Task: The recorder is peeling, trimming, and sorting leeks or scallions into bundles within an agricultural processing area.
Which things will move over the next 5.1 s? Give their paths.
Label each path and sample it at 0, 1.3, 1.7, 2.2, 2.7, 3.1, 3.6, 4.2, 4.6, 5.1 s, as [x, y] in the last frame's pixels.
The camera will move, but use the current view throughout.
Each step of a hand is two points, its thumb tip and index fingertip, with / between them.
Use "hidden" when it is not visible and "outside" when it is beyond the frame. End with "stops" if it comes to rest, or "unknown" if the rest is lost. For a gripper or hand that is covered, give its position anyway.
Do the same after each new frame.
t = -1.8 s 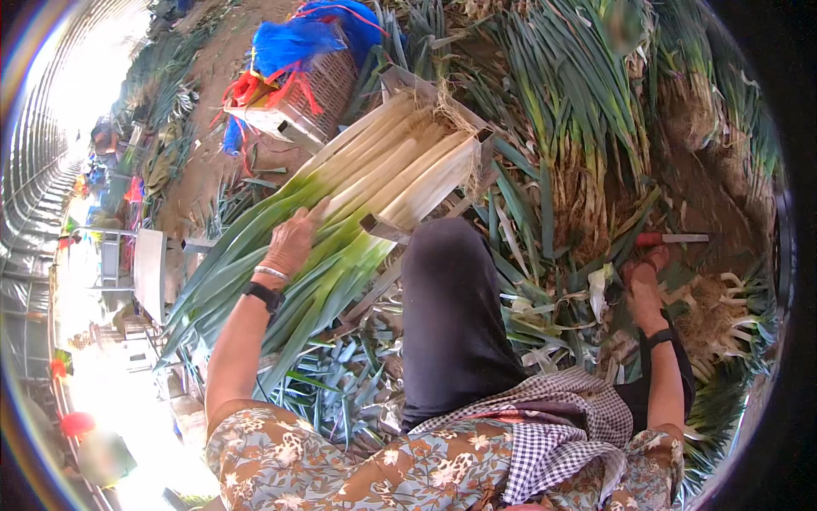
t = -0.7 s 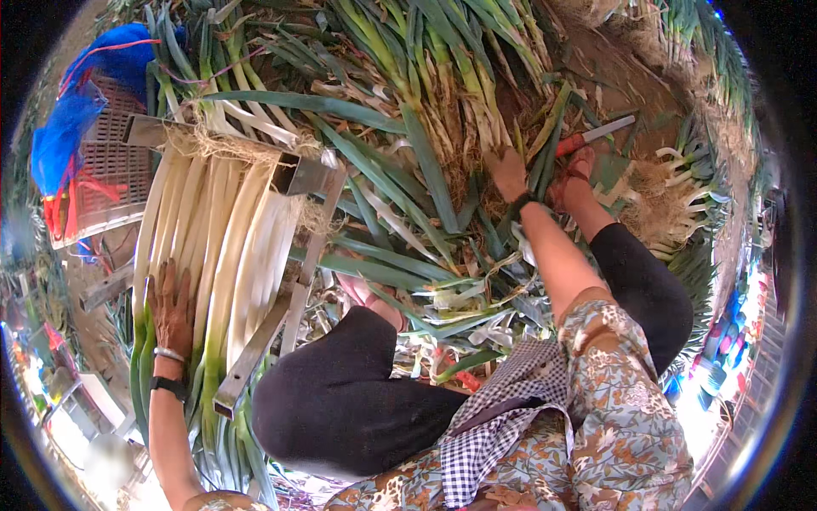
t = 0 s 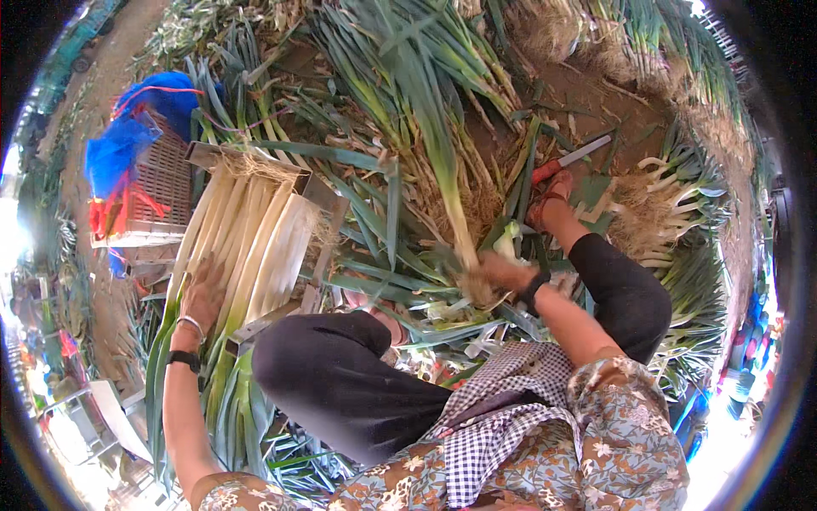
thick leek with broad green leaves: [440, 160] [424, 154] [434, 168] [402, 161] [422, 162] [336, 136] [296, 148] [263, 157] [310, 130] [340, 117]
left hand: [218, 294]/[219, 267] [439, 114]/[439, 108] [460, 128]/[484, 123] [378, 94]/[423, 92] [434, 105]/[443, 96] [257, 90]/[311, 71] [182, 141]/[255, 90] [132, 133]/[211, 133] [315, 81]/[319, 93] [366, 80]/[402, 83]
right hand: [473, 275]/[474, 270] [474, 201]/[461, 185] [478, 239]/[482, 240] [487, 249]/[486, 219] [456, 282]/[457, 271] [482, 316]/[479, 301] [492, 257]/[492, 243] [532, 268]/[520, 253] [450, 304]/[451, 284] [464, 315]/[458, 303]

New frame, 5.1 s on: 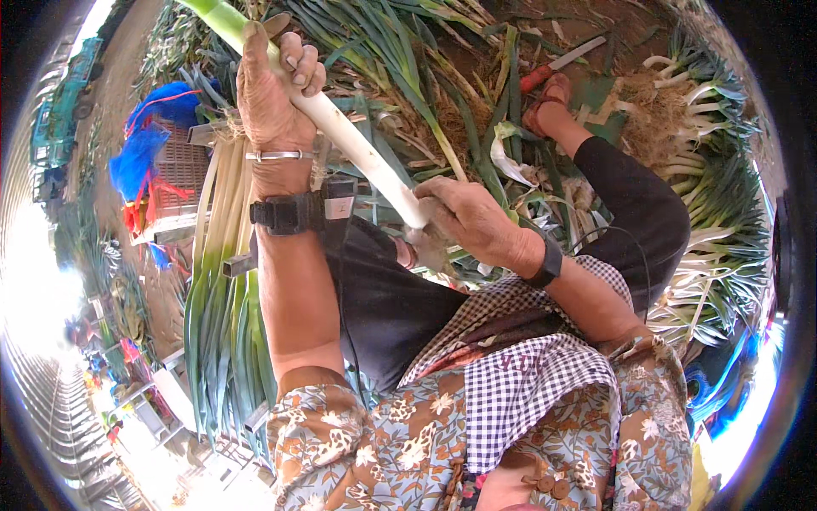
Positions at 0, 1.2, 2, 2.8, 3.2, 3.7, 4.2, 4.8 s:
thick leek with broad green leaves: [281, 64] [221, 102] [222, 102] [674, 33] hidden hidden hidden hidden
slender leek with a bent leaf: [423, 109] [423, 109] [423, 109] [423, 109] [423, 109] [431, 104] [445, 49] [494, 26]
left hand: [248, 32]/[290, 21] [158, 85]/[190, 82] [172, 86]/[205, 79] [599, 170]/[600, 135] [437, 179]/[429, 177] [434, 157]/[427, 165] [433, 105]/[424, 91] [417, 59]/[404, 52]
right hand: [422, 204]/[421, 196] [522, 191]/[514, 165] [593, 333]/[592, 332] [611, 118]/[610, 111] [593, 102]/[588, 85] [449, 175]/[456, 172] [468, 182]/[464, 179] [486, 199]/[480, 202]

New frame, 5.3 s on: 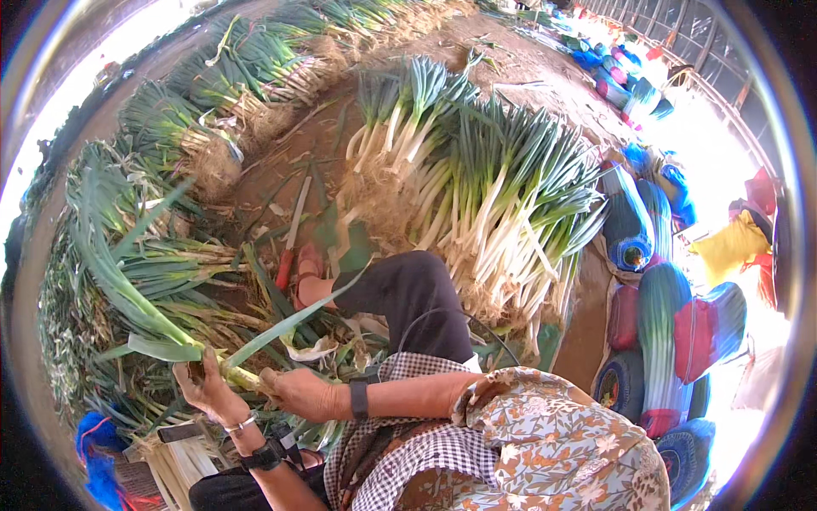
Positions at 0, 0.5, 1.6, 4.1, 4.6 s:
slender leek with a bent leaf: [183, 341] [174, 318] [146, 411] [174, 422] [189, 398]
left hand: [205, 352]/[190, 349] [334, 387]/[326, 371] [177, 376]/[178, 351] [166, 413]/[165, 404] [169, 390]/[166, 368]
right hand: [275, 401]/[269, 382] [289, 339]/[285, 330] [285, 414]/[281, 409] [231, 435]/[219, 421] [235, 425]/[230, 411]

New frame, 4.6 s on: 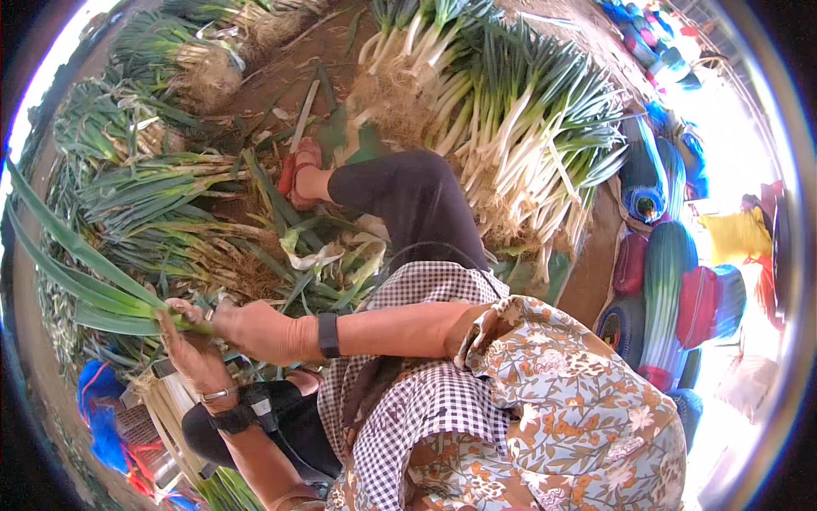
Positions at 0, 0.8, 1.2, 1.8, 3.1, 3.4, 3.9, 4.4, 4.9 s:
slender leek with a bent leaf: [183, 322] [138, 347] [129, 369] [137, 365] [114, 398] [118, 380] [120, 383] [116, 399] [125, 366]
left hand: [160, 315]/[158, 291] [102, 354]/[110, 332] [100, 383]/[101, 347] [97, 377]/[96, 341] [96, 396]/[100, 399] [107, 392]/[111, 378] [105, 382]/[110, 377] [94, 383]/[102, 385] [119, 348]/[127, 340]
right hand: [235, 348]/[229, 332] [345, 333]/[337, 330] [222, 357]/[202, 343] [277, 364]/[250, 354] [418, 306]/[410, 301] [251, 334]/[233, 320] [281, 378]/[289, 367] [342, 291]/[342, 290] [276, 227]/[284, 226]

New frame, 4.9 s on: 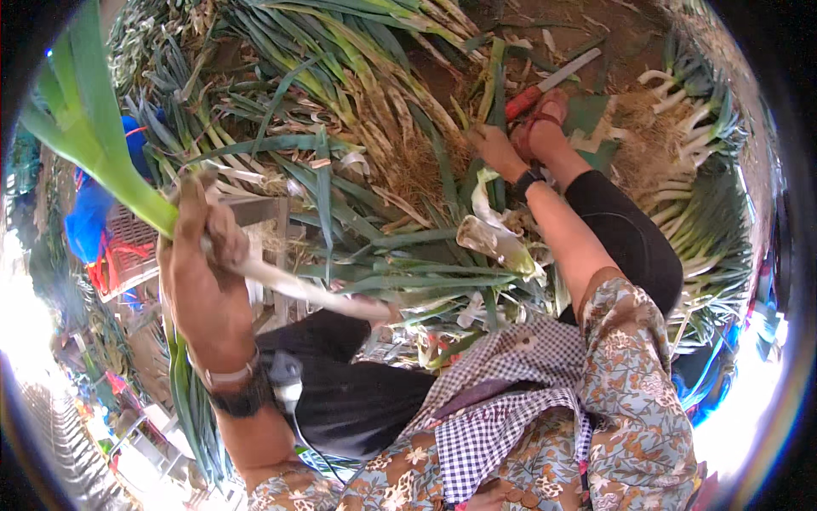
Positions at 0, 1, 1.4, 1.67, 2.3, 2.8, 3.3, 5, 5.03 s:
slender leek with a bent leaf: [179, 226] [223, 239] [280, 222] [280, 226] [217, 229] [234, 210] [242, 204] [216, 236] [218, 239]
large leek with blue-green leaves: [406, 79] [416, 158] [493, 471] [470, 431] [346, 236] [332, 242] [347, 235] [355, 224] [357, 227]
left hand: [185, 190]/[206, 174] [243, 215]/[270, 190] [320, 193]/[351, 194] [336, 193]/[355, 206] [258, 190]/[253, 184] [269, 166]/[260, 180] [270, 168]/[263, 180] [234, 196]/[224, 193] [241, 196]/[232, 192]
right hand: [466, 135]/[471, 138] [457, 204]/[463, 215] [534, 361]/[528, 346] [527, 365]/[524, 329] [469, 250]/[457, 236] [391, 264]/[373, 243] [393, 256]/[385, 246] [423, 216]/[416, 198] [397, 224]/[391, 206]

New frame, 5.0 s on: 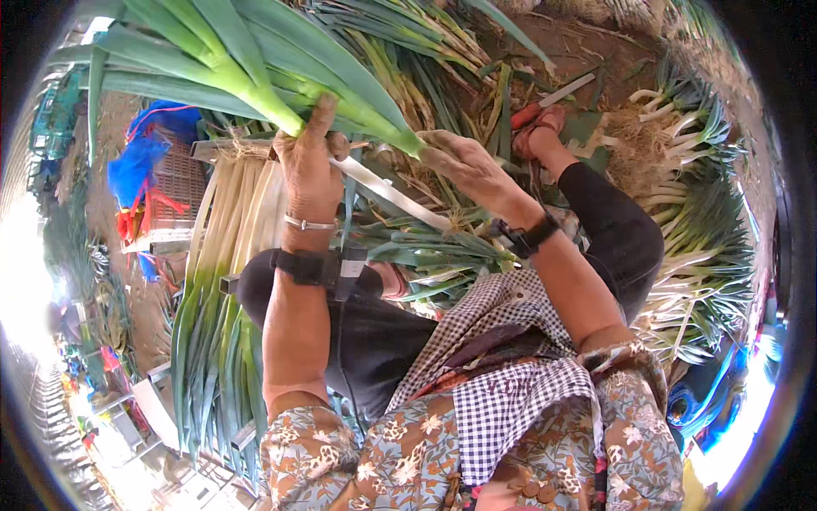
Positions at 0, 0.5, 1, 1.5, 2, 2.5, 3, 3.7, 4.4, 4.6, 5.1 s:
slender leek with a bent leaf: [297, 129] [309, 131] [307, 127] [256, 120] [223, 131] [296, 116] [292, 109] [292, 107] [261, 104] [248, 102] [211, 116]
large leek with blue-green leaves: [398, 137] [403, 157] [411, 161] [366, 137] [343, 136] [334, 116] [334, 113] [330, 110] [299, 109] [286, 107] [250, 121]
left hand: [327, 98]/[317, 102] [344, 106]/[339, 101] [338, 101]/[335, 99] [285, 83]/[279, 86] [239, 91]/[235, 98] [329, 93]/[332, 77] [334, 84]/[327, 79] [329, 75]/[326, 79] [296, 69]/[297, 79] [279, 69]/[276, 79] [233, 95]/[234, 103]
right hand: [425, 152]/[420, 150] [441, 182]/[416, 171] [440, 167]/[424, 171] [516, 241]/[518, 235] [456, 219]/[452, 209] [421, 210]/[429, 183] [432, 212]/[438, 201] [415, 180]/[423, 174] [371, 185]/[379, 160] [389, 247]/[395, 234] [471, 244]/[468, 231]

